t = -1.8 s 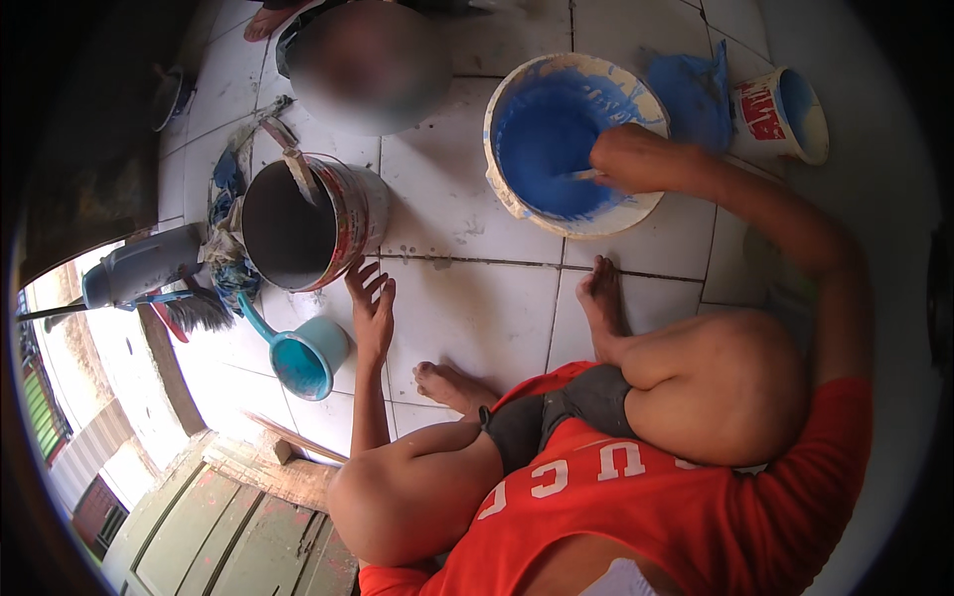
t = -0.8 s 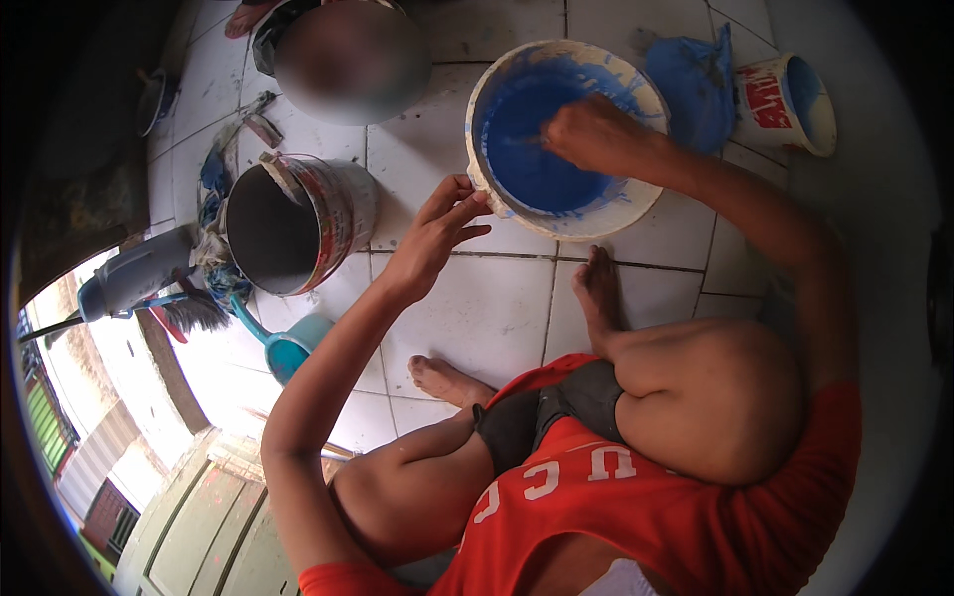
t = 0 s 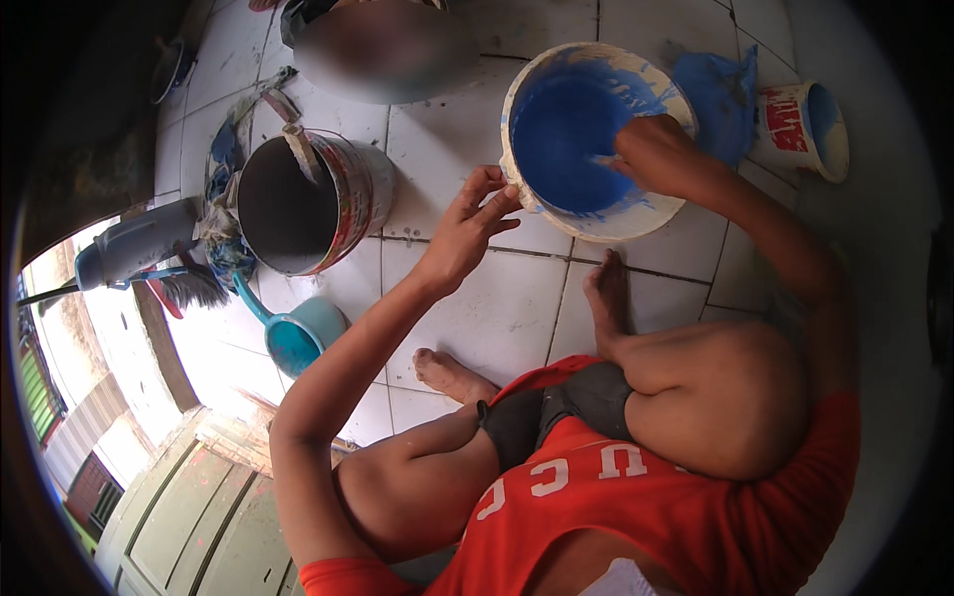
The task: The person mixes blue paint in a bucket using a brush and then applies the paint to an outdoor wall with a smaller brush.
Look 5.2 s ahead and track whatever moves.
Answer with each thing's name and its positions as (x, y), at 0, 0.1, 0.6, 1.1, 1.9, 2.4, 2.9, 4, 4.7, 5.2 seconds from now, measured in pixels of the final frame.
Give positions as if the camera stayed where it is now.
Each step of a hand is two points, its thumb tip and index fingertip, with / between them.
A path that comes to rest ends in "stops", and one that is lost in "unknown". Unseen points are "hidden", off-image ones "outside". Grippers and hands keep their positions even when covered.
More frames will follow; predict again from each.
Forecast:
red-handled paintbrush: (604, 161) (608, 153) (584, 189) (580, 118) (576, 175) (593, 180) (601, 169) (600, 174) (609, 176) (541, 140)
left hand: (515, 184)/(517, 181) (516, 183)/(519, 180) (515, 181)/(517, 178) (515, 182)/(517, 178) (517, 183)/(519, 178) (516, 180)/(520, 177) (514, 181)/(517, 170) (511, 188)/(518, 165) (514, 178)/(523, 164) (512, 185)/(525, 158)
right hand: (622, 156)/(629, 153) (625, 155)/(634, 153) (597, 192)/(605, 182) (593, 136)/(602, 134) (598, 172)/(610, 170) (615, 173)/(621, 168) (620, 168)/(624, 163) (616, 170)/(628, 163) (632, 186)/(638, 176) (566, 146)/(576, 139)

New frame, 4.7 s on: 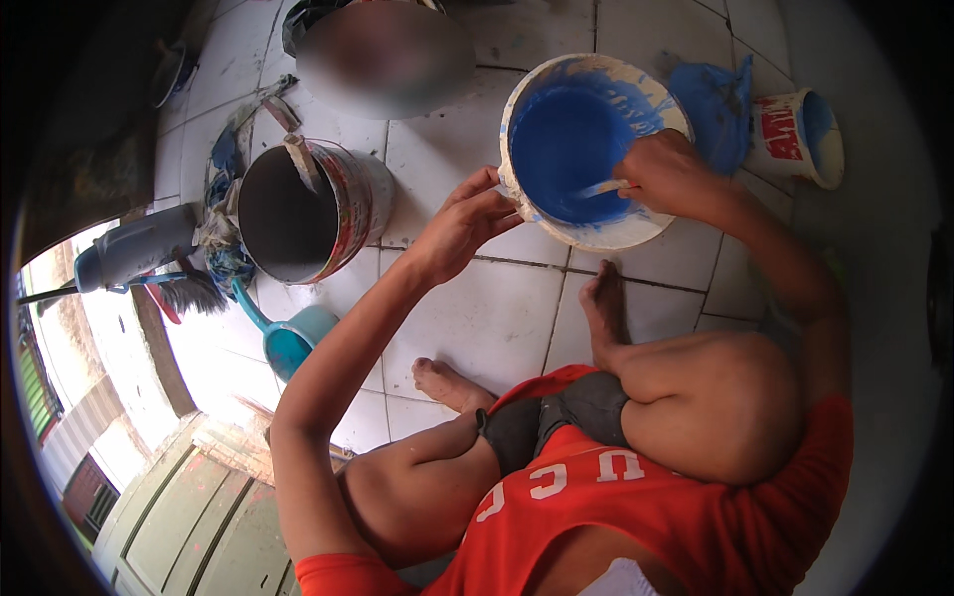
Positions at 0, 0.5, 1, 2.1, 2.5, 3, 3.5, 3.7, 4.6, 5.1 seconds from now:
red-handled paintbrush: (604, 188) (537, 152) (576, 205) hidden hidden hidden hidden hidden hidden hidden
left hand: (510, 191)/(519, 176) (508, 198)/(521, 170) (530, 228)/(541, 187) unknown
right hand: (626, 197)/(632, 187) (562, 158)/(572, 151) (598, 210)/(606, 202) unknown

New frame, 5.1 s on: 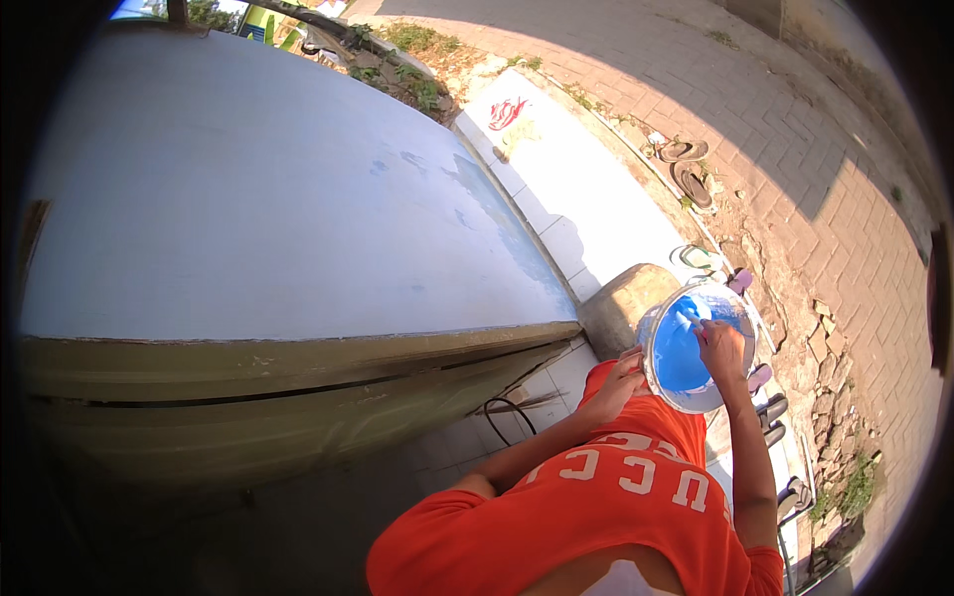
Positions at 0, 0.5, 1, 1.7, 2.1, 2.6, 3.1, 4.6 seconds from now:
white bucket of blue paint: (698, 346) (661, 265) (610, 184) (578, 104) (528, 88) (486, 101) (470, 105) (569, 50)
red-handled paintbrush: (696, 323) (653, 293) (600, 181) (567, 106) (550, 109) hidden hidden (566, 57)
left hand: (640, 373)/(653, 355) (620, 299)/(628, 288) (584, 234)/(589, 217) (562, 138)/(560, 133) (525, 121)/(524, 118) (503, 126)/(495, 126) (492, 127)/(482, 129) (587, 55)/(580, 70)
right hand: (692, 333)/(698, 327) (652, 292)/(663, 291) (606, 185)/(614, 183) (572, 109)/(576, 108) (548, 110)/(553, 106) (499, 115)/(502, 115) (498, 134)/(501, 136) (570, 56)/(571, 55)

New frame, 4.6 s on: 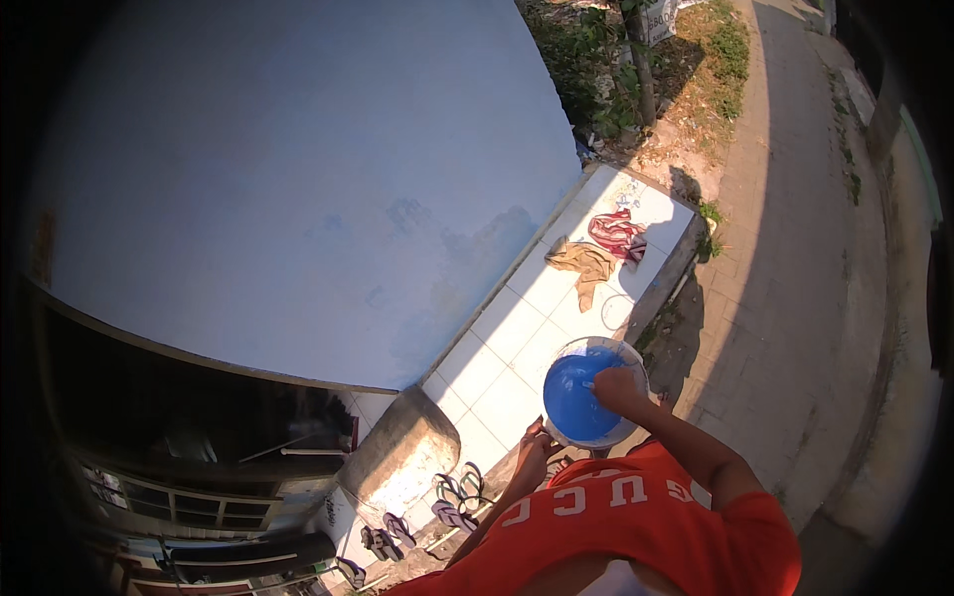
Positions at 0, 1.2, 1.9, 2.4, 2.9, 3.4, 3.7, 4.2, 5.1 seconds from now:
white bucket of blue paint: (595, 393) (676, 325) (678, 329) (683, 341) (681, 339) (683, 338) (686, 345) (679, 338) (692, 349)
red-handled paintbrush: (590, 384) (676, 358) (670, 323) (673, 317) (668, 363) (675, 325) (671, 367) (700, 328) (695, 358)
left hand: (550, 437)/(547, 415) (647, 376)/(645, 355) (638, 375)/(639, 351) (651, 385)/(642, 361) (648, 386)/(646, 360) (644, 387)/(640, 360) (648, 387)/(643, 361) (644, 388)/(643, 364) (652, 388)/(653, 370)
right hand: (587, 393)/(601, 389) (681, 361)/(683, 356) (671, 331)/(677, 328) (679, 327)/(681, 322) (673, 359)/(677, 357) (680, 333)/(685, 329) (676, 367)/(679, 364) (708, 322)/(707, 326) (698, 351)/(697, 353)

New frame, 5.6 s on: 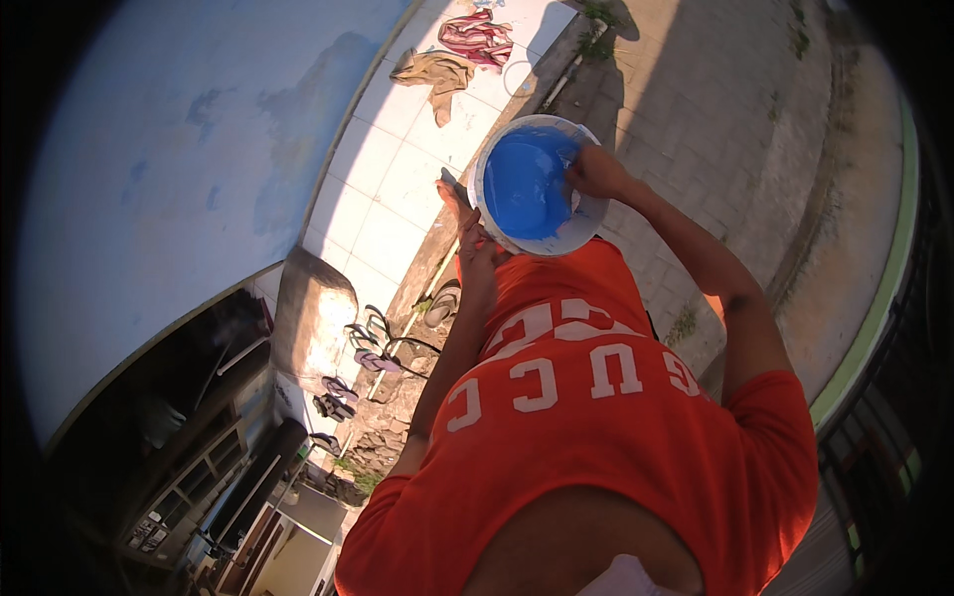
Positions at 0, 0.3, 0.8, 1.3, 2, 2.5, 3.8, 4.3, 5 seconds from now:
white bucket of blue paint: (540, 186) (534, 173) (497, 116) (421, 55) (507, 110) (620, 320) (593, 479) (599, 486) (583, 476)
red-handled paintbrush: (571, 194) (539, 179) (512, 119) (424, 80) (525, 106) (618, 295) (603, 457) (617, 464) (622, 526)
left hand: (495, 239)/(499, 234) (490, 227)/(486, 197) (456, 162)/(456, 148) (404, 110)/(402, 100) (526, 153)/(515, 150) (636, 341)/(625, 339) (617, 495)/(598, 493) (590, 504)/(589, 495) (581, 489)/(586, 480)
right hand: (565, 172)/(576, 175) (555, 177)/(561, 173) (514, 121)/(522, 120) (424, 79)/(424, 80) (521, 107)/(517, 99) (610, 291)/(611, 278) (601, 462)/(603, 448) (618, 470)/(622, 457) (622, 531)/(624, 522)

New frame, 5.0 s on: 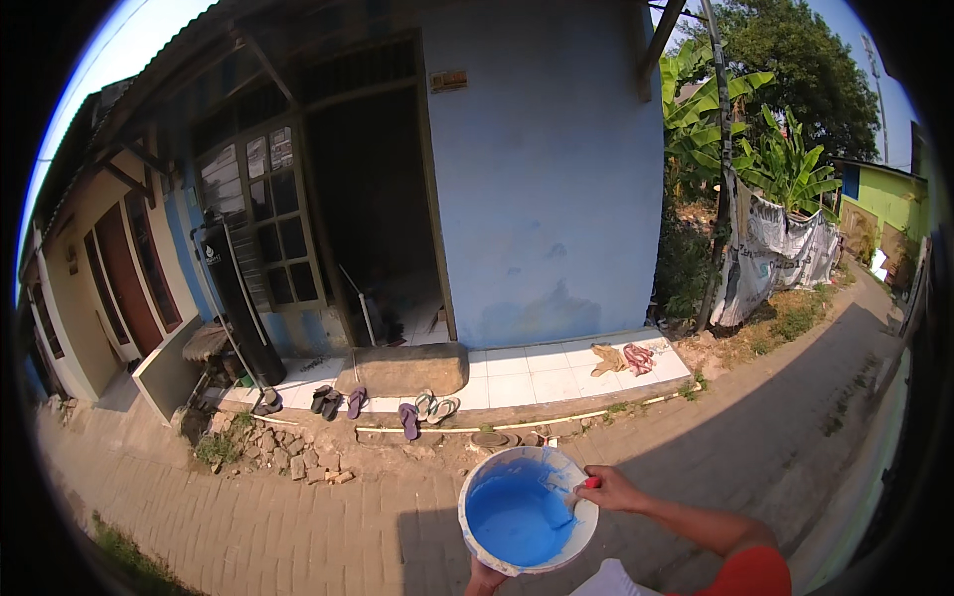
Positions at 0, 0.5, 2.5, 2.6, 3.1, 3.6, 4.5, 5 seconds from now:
white bucket of blue paint: (528, 510) (508, 538) (531, 555) (518, 547) (522, 547) (533, 549) (521, 560) (526, 557)
red-handled paintbrush: (575, 495) (555, 510) (505, 542) (511, 540) (498, 543) (508, 563) (515, 556) (526, 571)
left hand: (495, 542)/(509, 538) (489, 545)/(508, 537) (481, 563)/(505, 554) (475, 561)/(501, 552) (472, 557)/(499, 544) (455, 563)/(494, 543) (465, 566)/(502, 549) (466, 561)/(499, 544)
right hand: (575, 492)/(584, 486) (553, 507)/(560, 499) (507, 550)/(513, 545) (518, 546)/(525, 539) (504, 550)/(506, 540) (517, 562)/(518, 555) (525, 560)/(529, 552) (539, 573)/(537, 566)

